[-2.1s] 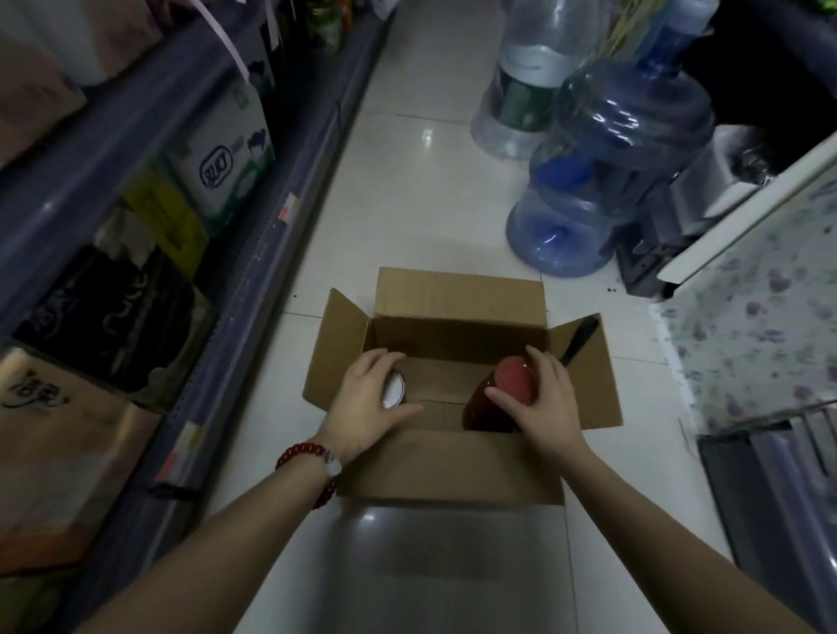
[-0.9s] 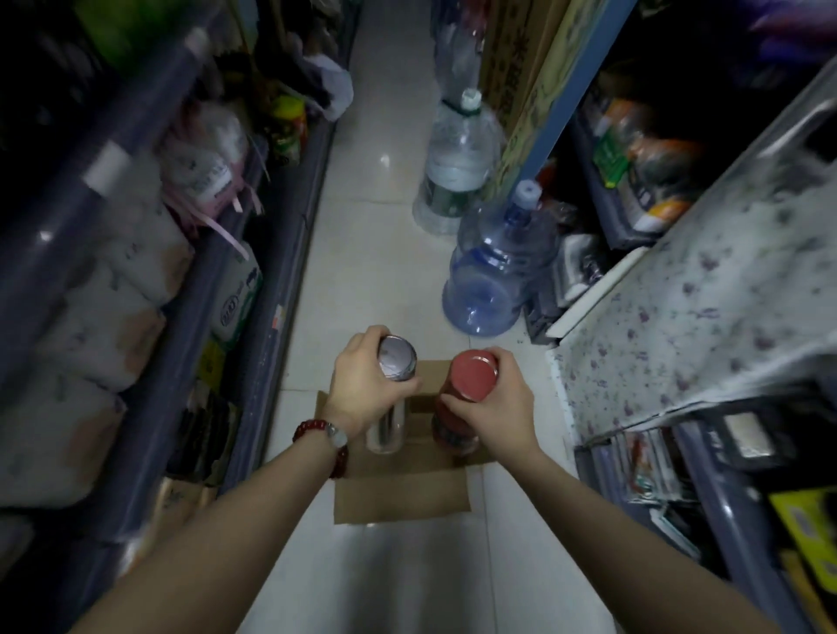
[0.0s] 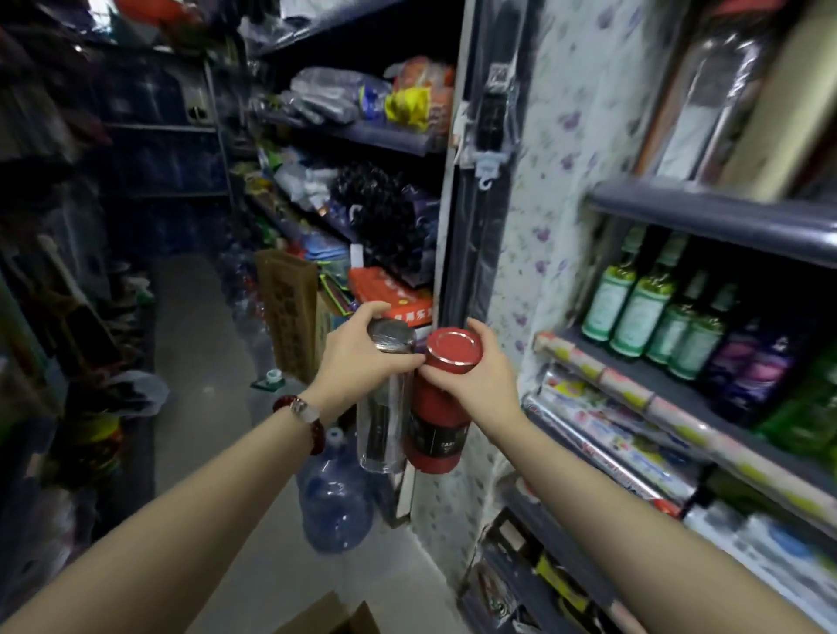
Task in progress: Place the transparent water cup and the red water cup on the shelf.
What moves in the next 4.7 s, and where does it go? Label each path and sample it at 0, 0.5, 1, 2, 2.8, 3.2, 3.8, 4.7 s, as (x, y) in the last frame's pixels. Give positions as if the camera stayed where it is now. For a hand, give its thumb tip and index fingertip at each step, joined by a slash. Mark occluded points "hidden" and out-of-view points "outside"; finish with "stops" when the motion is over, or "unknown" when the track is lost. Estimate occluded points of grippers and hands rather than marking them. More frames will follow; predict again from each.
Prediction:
transparent cup with silver lid: (386, 399) (545, 290) (756, 160) outside outside outside outside outside
red cup with black label: (443, 400) (616, 296) outside outside outside outside outside outside
left hand: (426, 357)/(397, 309) (611, 208)/(569, 183) outside unknown
right hand: (417, 370)/(461, 321) (605, 216)/(648, 189) outside unknown

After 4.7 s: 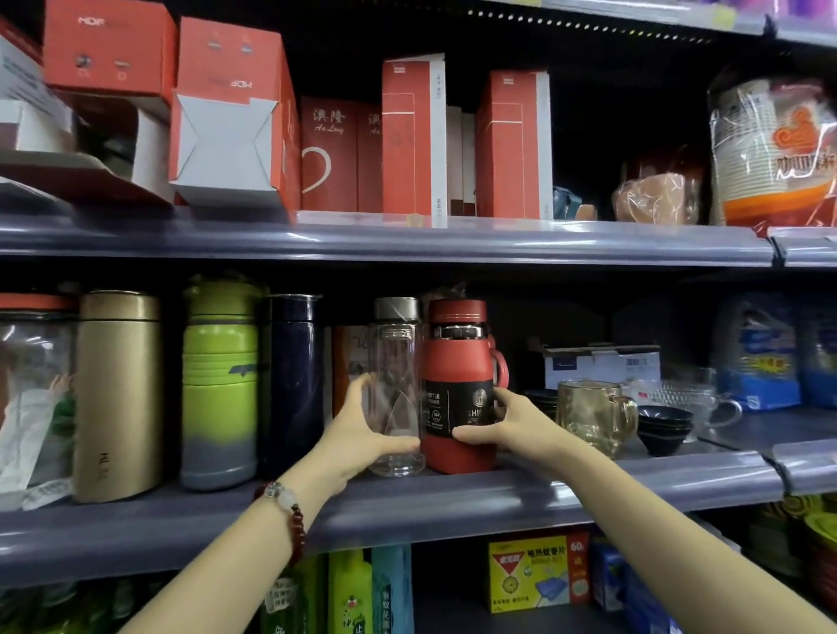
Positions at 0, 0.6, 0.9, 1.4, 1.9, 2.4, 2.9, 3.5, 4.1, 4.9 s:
left hand: (423, 443)/(372, 368) (431, 447)/(369, 365) (428, 455)/(377, 384) (432, 463)/(388, 389) (402, 434)/(350, 375) (261, 433)/(175, 381) (231, 441)/(193, 374) (242, 449)/(204, 370) (240, 463)/(220, 378) (236, 442)/(195, 359)
right hand: (452, 438)/(460, 401) (441, 431)/(473, 396) (455, 442)/(472, 399) (456, 444)/(474, 399) (458, 405)/(508, 351) (251, 423)/(323, 387) (261, 426)/(310, 393) (289, 413)/(299, 398) (282, 428)/(301, 408) (268, 431)/(331, 393)

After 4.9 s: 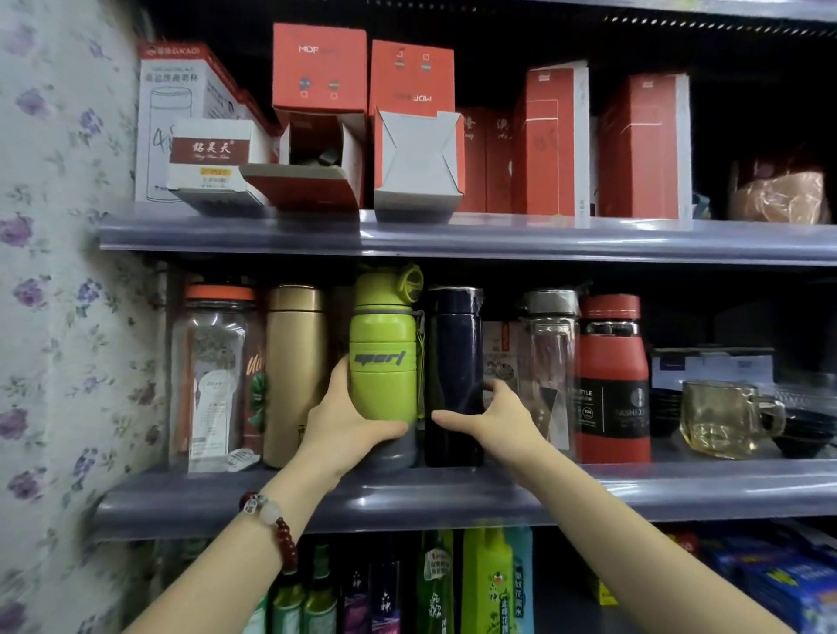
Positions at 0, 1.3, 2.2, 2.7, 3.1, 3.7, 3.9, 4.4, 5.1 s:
lime green sport bottle: (385, 367) (388, 369) (405, 371) stops
dark navy thermos: (454, 375) (464, 375) (477, 373) stops
left hand: (406, 423)/(358, 347) (410, 436)/(362, 359) (432, 430)/(373, 360) (434, 433)/(381, 360) (431, 430)/(383, 357) (301, 389)/(270, 349) (231, 385)/(161, 352) (249, 417)/(191, 353) (246, 429)/(227, 388)
right hand: (430, 415)/(469, 383) (437, 426)/(475, 379) (460, 426)/(484, 393) (456, 422)/(502, 367) (459, 421)/(511, 365) (408, 419)/(428, 351) (290, 426)/(335, 359) (274, 420)/(321, 384) (266, 428)/(325, 384)

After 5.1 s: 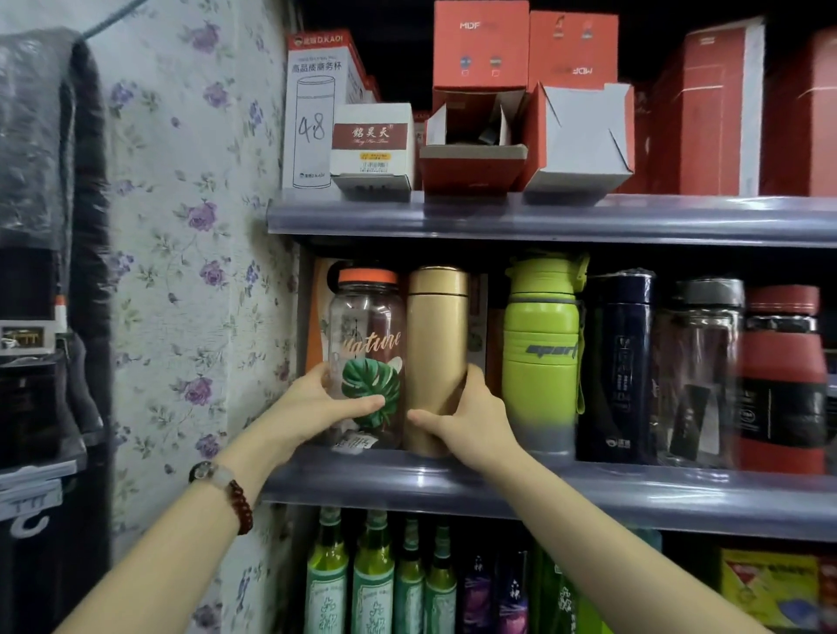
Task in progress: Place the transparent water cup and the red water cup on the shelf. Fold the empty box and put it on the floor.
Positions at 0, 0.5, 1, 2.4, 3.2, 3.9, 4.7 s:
clear leaf-print bottle with orange lid: (366, 358) (383, 359) (384, 359) (447, 371) hidden hidden hidden
gold thermos: (435, 361) (455, 364) (456, 363) (506, 368) hidden hidden hidden
left hand: (390, 409)/(360, 369) (392, 418)/(362, 354) (405, 414)/(367, 354) outside unknown
right hand: (407, 410)/(453, 370) (428, 411)/(482, 363) (433, 408)/(492, 354) outside unknown

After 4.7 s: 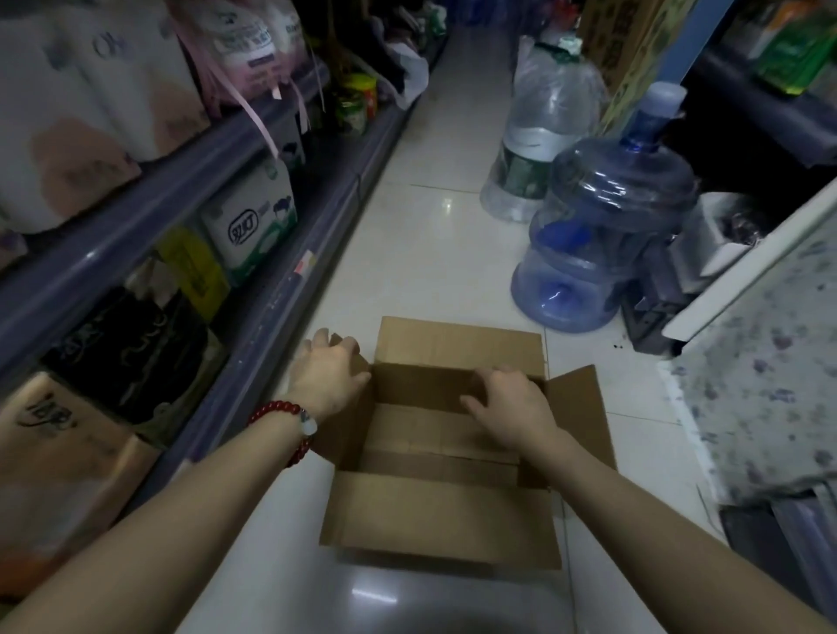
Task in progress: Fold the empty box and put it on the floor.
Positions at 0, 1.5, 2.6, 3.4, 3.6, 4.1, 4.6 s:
brown cardboard box: (451, 438) (452, 426) (451, 421) (445, 452) (447, 459) (452, 479) (455, 466)
left hand: (368, 371)/(356, 344) (414, 386)/(399, 339) (415, 390)/(382, 342) (435, 382)/(445, 377) (437, 400)/(441, 395) (444, 411)/(442, 399) (440, 394)/(441, 410)
right hand: (461, 394)/(472, 380) (496, 401)/(532, 350) (493, 395)/(519, 315) (506, 427)/(509, 404) (510, 446)/(510, 422) (472, 568)/(480, 472) (491, 500)/(501, 419)

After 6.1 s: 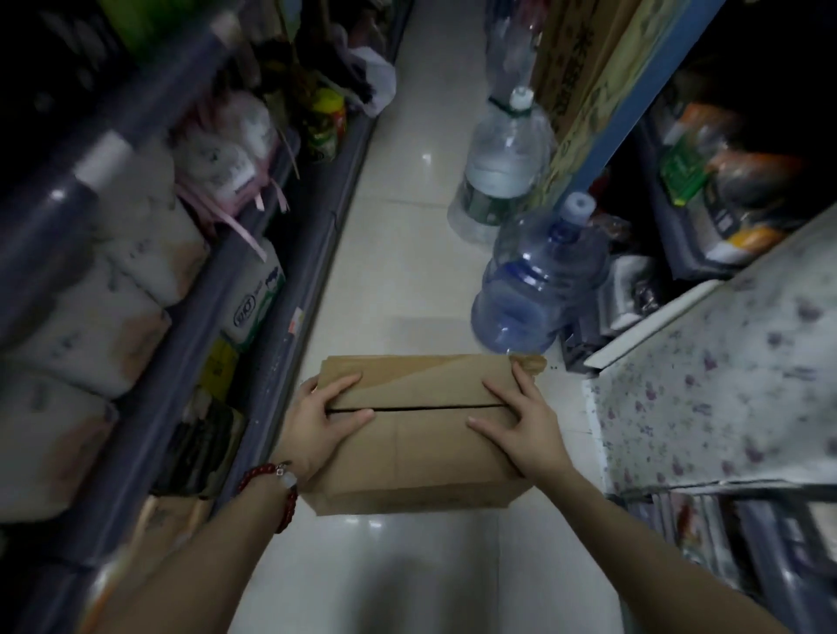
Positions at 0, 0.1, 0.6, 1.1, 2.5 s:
brown cardboard box: (421, 426) (431, 384) (445, 87) outside (398, 183)
left hand: (374, 413)/(360, 373) (377, 364)/(361, 323) (377, 55)/(360, 26) outside (386, 178)/(378, 168)
right hand: (470, 420)/(484, 379) (487, 374)/(502, 331) (524, 55)/(544, 30) outside (416, 187)/(428, 176)

